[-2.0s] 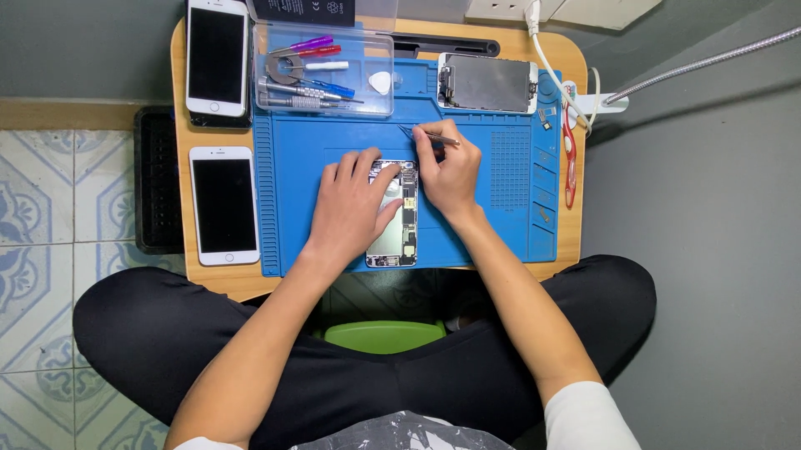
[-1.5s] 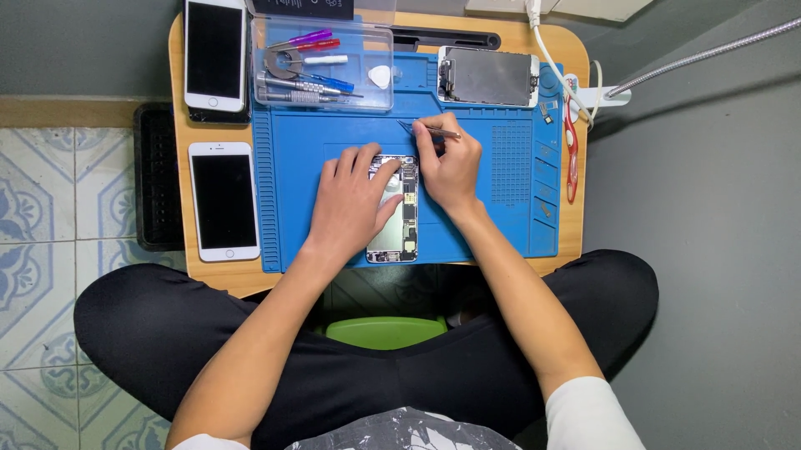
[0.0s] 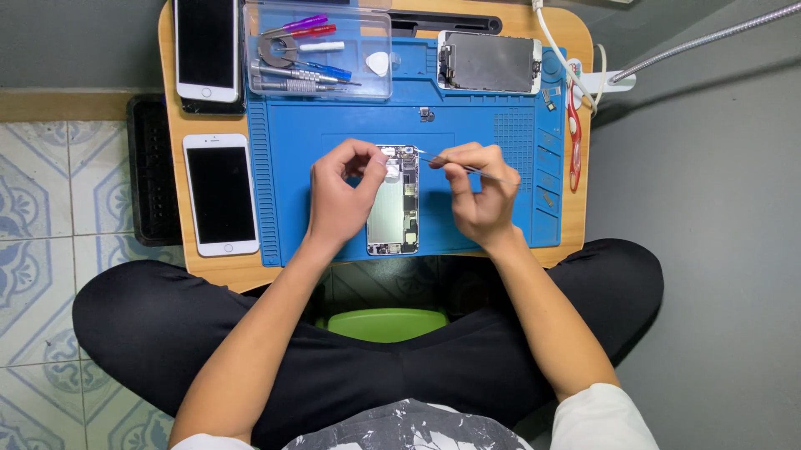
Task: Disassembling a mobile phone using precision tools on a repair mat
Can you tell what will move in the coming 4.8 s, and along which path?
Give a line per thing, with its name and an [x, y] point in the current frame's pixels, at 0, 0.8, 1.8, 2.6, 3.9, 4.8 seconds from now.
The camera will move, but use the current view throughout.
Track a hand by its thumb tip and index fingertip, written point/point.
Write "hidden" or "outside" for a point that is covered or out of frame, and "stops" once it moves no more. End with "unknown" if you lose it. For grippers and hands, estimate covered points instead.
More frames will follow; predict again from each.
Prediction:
opened phone chassis: [393, 200] [393, 200] [393, 200] [392, 200] [397, 192] [369, 180]
curved metal tweezers: [448, 162] [462, 206] [452, 210] [460, 150] [439, 141] [425, 170]
left hand: [383, 157]/[389, 161] [400, 167]/[408, 168] [401, 166]/[406, 165] [391, 261]/[394, 226] [394, 238]/[399, 243] [415, 213]/[366, 165]
right hand: [447, 161]/[445, 164] [430, 188]/[431, 186] [421, 183]/[416, 186] [441, 143]/[441, 146] [420, 136]/[420, 136] [405, 167]/[406, 166]

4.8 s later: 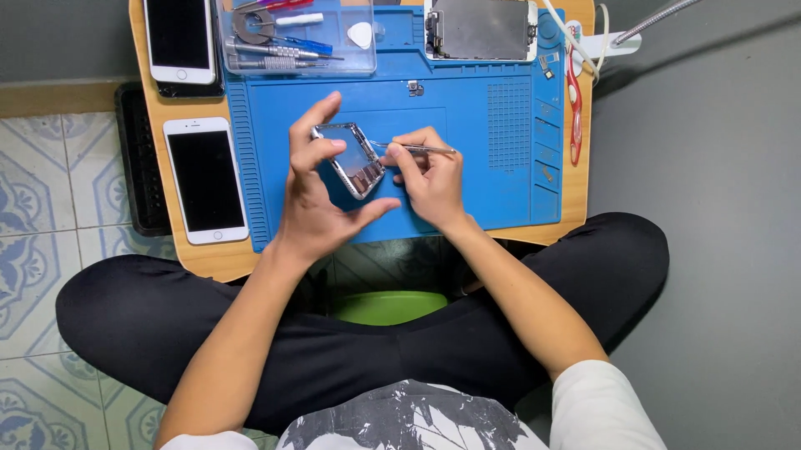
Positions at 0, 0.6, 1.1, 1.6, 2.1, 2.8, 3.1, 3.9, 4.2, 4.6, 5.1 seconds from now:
opened phone chassis: [350, 160] [354, 143] [361, 139] [359, 138] [351, 138] [351, 134] [352, 134] stops
curved metal tweezers: [414, 149] [418, 163] [409, 161] [410, 161] [435, 160] [452, 216] [450, 216] [453, 198] [431, 152] [411, 154] [408, 155]
left hand: [400, 192]/[343, 143] [398, 192]/[343, 82] [398, 190]/[370, 93] [397, 189]/[369, 92] [389, 189]/[359, 91] [384, 190]/[361, 89] [387, 192]/[364, 95] [386, 197]/[367, 102] [387, 199]/[364, 107] stops
right hand: [393, 146]/[394, 145] [399, 163]/[403, 163] [391, 161]/[394, 159] [390, 159]/[393, 158] [416, 156]/[417, 153] [431, 214]/[433, 212] [431, 214]/[432, 213] [430, 197]/[429, 197] [408, 150]/[406, 155] [388, 151]/[387, 157] [385, 152]/[385, 158]

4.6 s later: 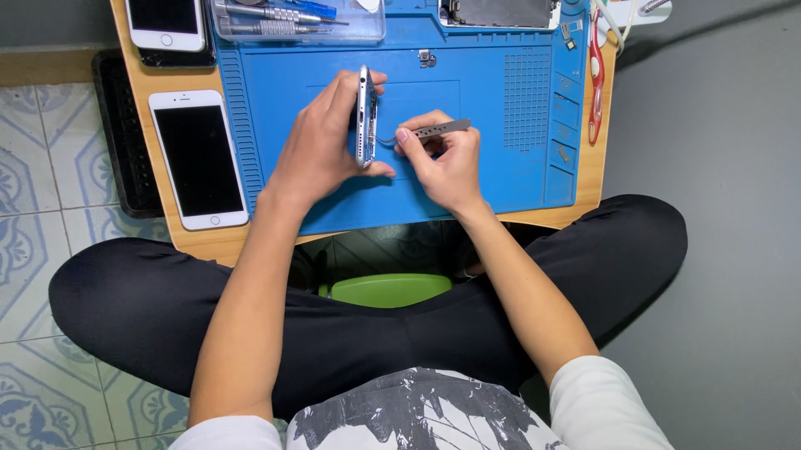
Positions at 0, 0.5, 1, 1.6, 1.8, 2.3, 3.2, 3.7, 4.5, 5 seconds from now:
curved metal tweezers: [425, 132] [422, 133] [444, 158] [439, 172] [439, 171] [440, 162] [417, 145] stops
right hand: [401, 129]/[399, 135] [397, 130]/[397, 137] [424, 154]/[426, 151] [421, 164]/[416, 161] [420, 164]/[415, 161] [417, 157]/[418, 155] [394, 139]/[393, 140] [398, 143]/[398, 143] [397, 141]/[397, 144] [392, 141]/[391, 142]

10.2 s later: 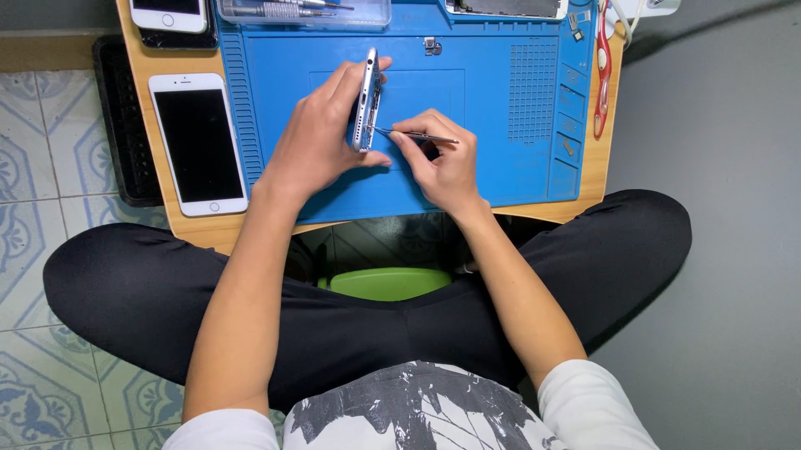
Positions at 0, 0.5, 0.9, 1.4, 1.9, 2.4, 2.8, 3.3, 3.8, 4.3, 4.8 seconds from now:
opened phone chassis: [367, 101] [365, 100] [367, 104] [364, 103] [361, 110] [361, 117] [356, 114] [359, 111] [361, 109] stops
curved metal tweezers: [418, 136] [458, 125] [511, 84] [511, 69] [503, 69] stops
blue-handled screwdriver: outside outside outside outside outside outside outside [414, 113] [409, 109] [393, 113] [388, 114]
left hand: [394, 171]/[388, 59] [394, 171]/[384, 57] [395, 169]/[382, 70] [395, 169]/[375, 76] [385, 171]/[374, 80] [389, 173]/[367, 92] [391, 173]/[368, 90] [384, 171]/[376, 85] [381, 174]/[380, 88] stops
right hand: [394, 131]/[393, 133] [436, 115]/[434, 111] [514, 87]/[517, 61] [507, 71]/[513, 49] [491, 60]/[493, 41] outside outside [411, 113]/[415, 92] [410, 113]/[417, 89] [391, 123]/[409, 99] [386, 126]/[406, 99]

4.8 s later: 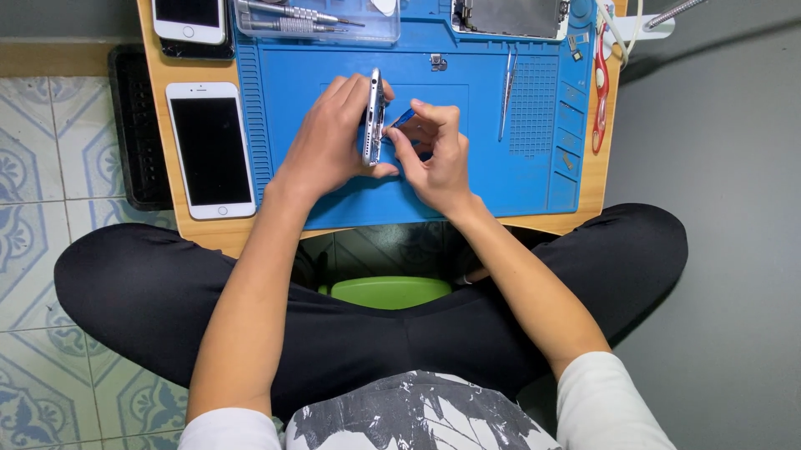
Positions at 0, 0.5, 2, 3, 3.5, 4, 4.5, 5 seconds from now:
opened phone chassis: [374, 119] [338, 106] [379, 108] stops
blue-handled screwdriver: [397, 122] [432, 104] [449, 99] stops
left hand: [402, 180]/[384, 102] [381, 142]/[340, 42] [408, 126]/[401, 121] [407, 128]/[401, 123] [408, 128]/[402, 122] [407, 126]/[403, 121] [407, 127]/[401, 122] [410, 129]/[401, 105]
right hand: [393, 135]/[413, 109] [424, 112]/[456, 85] [438, 110]/[481, 79] stops

